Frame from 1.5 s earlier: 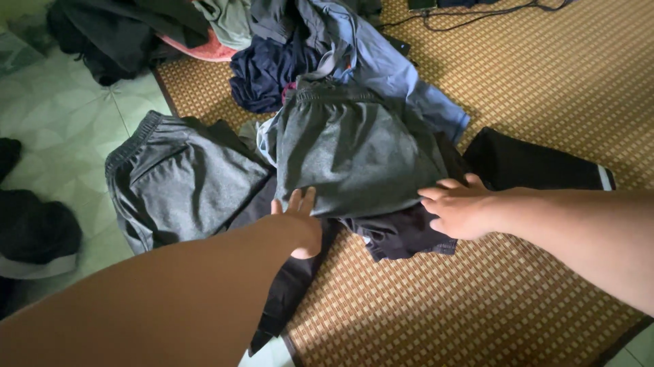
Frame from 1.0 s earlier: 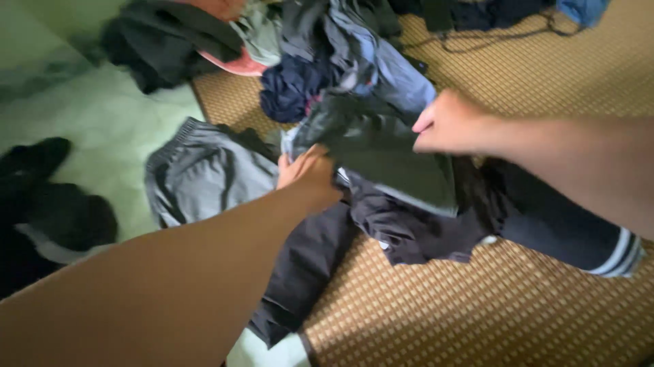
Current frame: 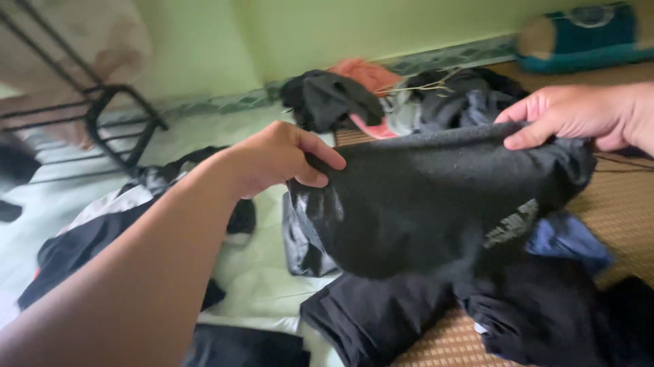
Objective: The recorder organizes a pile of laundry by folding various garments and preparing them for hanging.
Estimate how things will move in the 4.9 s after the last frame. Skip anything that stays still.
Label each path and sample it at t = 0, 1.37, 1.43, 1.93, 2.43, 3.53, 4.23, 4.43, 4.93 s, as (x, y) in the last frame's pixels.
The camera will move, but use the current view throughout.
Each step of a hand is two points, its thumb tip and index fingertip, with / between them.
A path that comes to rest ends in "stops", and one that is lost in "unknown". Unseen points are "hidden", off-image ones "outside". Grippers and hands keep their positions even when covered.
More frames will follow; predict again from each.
gray Adidas shorts: (429, 202) (320, 212) stops
black Nike shorts with white drawstring: (92, 250) (92, 250) (92, 250) (151, 192) (423, 129) outside outside outside outside
left hand: (321, 182)/(339, 165) (161, 297)/(160, 301) (155, 304)/(155, 305) (128, 144)/(139, 132) (343, 132)/(280, 3) outside (645, 120)/outside outside outside
right hand: (508, 146)/(491, 145) (317, 234)/(321, 233) (313, 241)/(317, 239) (219, 202)/(199, 136) outside outside outside outside outside

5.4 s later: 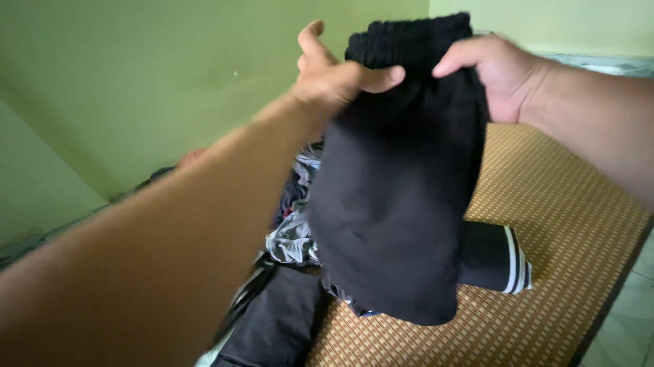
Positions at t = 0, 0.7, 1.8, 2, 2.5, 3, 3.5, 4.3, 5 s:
black Nike shorts with white drawstring: (399, 173) (425, 206) (505, 275) (496, 266) (474, 243) (474, 243) (508, 223) stops
left hand: (395, 76)/(314, 22) (349, 85)/(367, 124) (401, 199)/(391, 205) (403, 201)/(393, 205) (403, 214)/(400, 218) (359, 256)/(355, 263) (359, 270)/(357, 277) (375, 238)/(376, 244) (364, 230)/(362, 240)
right hand: (434, 70)/(409, 62) (457, 141)/(434, 161) (544, 204)/(546, 223) (560, 206)/(545, 205) (531, 236)/(527, 243) (454, 292)/(449, 301) (496, 298)/(491, 296) (451, 259)/(449, 259) (444, 246)/(439, 241)

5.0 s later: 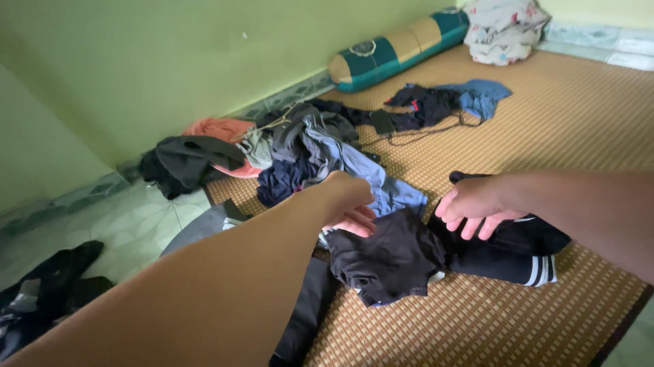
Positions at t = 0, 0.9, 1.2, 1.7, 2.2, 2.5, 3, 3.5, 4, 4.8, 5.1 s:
dark slate shorts with white piping: (46, 316) (46, 316) (46, 316) (46, 316) (46, 316) outside (111, 174) (223, 176) (268, 232) (322, 183) (319, 189)
left hand: (371, 197)/(369, 207) (250, 273)/(247, 287) outside/(157, 365) outside outside outside outside/(9, 181) (155, 190)/(137, 134) (200, 124)/(205, 113) (101, 105)/(107, 106) (170, 74)/(179, 68)
right hand: (445, 217)/(441, 214) (378, 268)/(372, 257) (252, 290)/(255, 281) (168, 305)/(173, 302) (201, 292)/(205, 292) (195, 292)/(198, 292) (47, 304)/(62, 277) (129, 123)/(123, 160) (293, 157)/(293, 142) (462, 74)/(471, 67) (405, 89)/(381, 77)

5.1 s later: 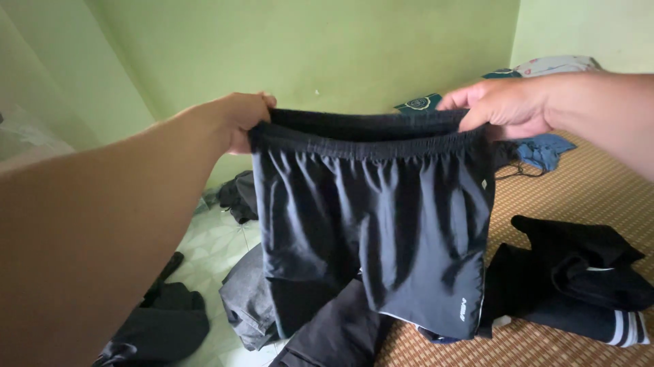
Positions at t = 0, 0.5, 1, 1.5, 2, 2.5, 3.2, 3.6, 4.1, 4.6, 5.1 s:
dark slate shorts with white piping: (373, 219) (362, 228) (366, 181) (382, 206) (387, 223) (392, 217) (389, 232) (412, 206) (392, 216) (491, 217) (402, 209)
left hand: (277, 119)/(284, 115) (236, 128)/(260, 137) (242, 91)/(235, 112) (280, 130)/(280, 121) (291, 137)/(301, 125) (302, 118)/(295, 121) (368, 92)/(365, 102) (369, 110)/(340, 94) (347, 86)/(363, 99) (349, 124)/(411, 148) (353, 125)/(371, 132)
right hand: (457, 133)/(436, 124) (491, 107)/(464, 111) (494, 73)/(465, 73) (474, 126)/(474, 103) (466, 104)/(467, 92) (465, 120)/(464, 113) (384, 102)/(377, 104) (418, 101)/(400, 98) (426, 142)/(408, 151) (457, 82)/(434, 89) (525, 108)/(449, 150)

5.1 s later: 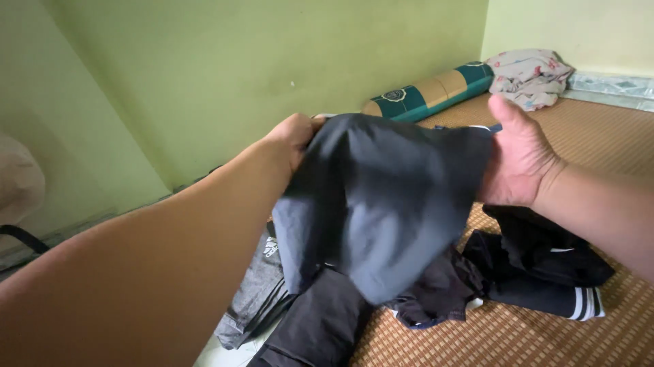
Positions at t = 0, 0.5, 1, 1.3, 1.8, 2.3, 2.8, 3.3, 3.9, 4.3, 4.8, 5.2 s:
dark slate shorts with white piping: (380, 199) (421, 237) (432, 243) (502, 207) (564, 115) (573, 300) stops
white T-shirt with horse print: (27, 330) (27, 330) (27, 330) (27, 330) (27, 330) (27, 330) (27, 330) (27, 330) (27, 330) outside (221, 190) (321, 197)
left hand: (331, 113)/(350, 120) (355, 165)/(356, 150) (369, 213)/(363, 188) (418, 188)/(391, 180) (489, 133)/(492, 122) (435, 273)/(438, 272) (311, 289)/(307, 294) (118, 366)/outside outside (57, 254)/(66, 252) unknown
right hand: (499, 96)/(425, 138) (459, 149)/(442, 154) (479, 223)/(461, 199) (528, 192)/(521, 184) (615, 140)/(619, 124) (548, 280)/(538, 275) (395, 267)/(391, 264) (222, 299)/(224, 300) (215, 317)/(219, 321) (183, 311)/(193, 308) (241, 173)/(250, 161) (321, 125)/(319, 147)

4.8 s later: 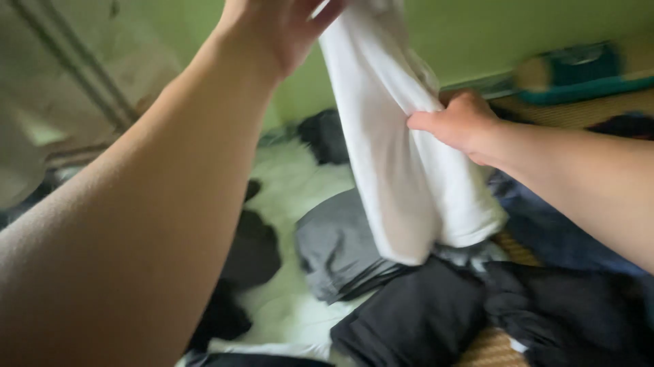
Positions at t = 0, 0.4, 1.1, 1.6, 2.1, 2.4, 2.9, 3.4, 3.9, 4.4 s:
white T-shirt with horse print: (409, 143) (580, 181) (626, 205) (604, 245) (572, 274) (578, 256) (629, 241) (594, 252) (603, 271) (630, 264)
right hand: (410, 125)/(414, 112) (631, 83)/(559, 113) outside outside outside outside outside outside (642, 81)/(626, 91) outside/(650, 81)

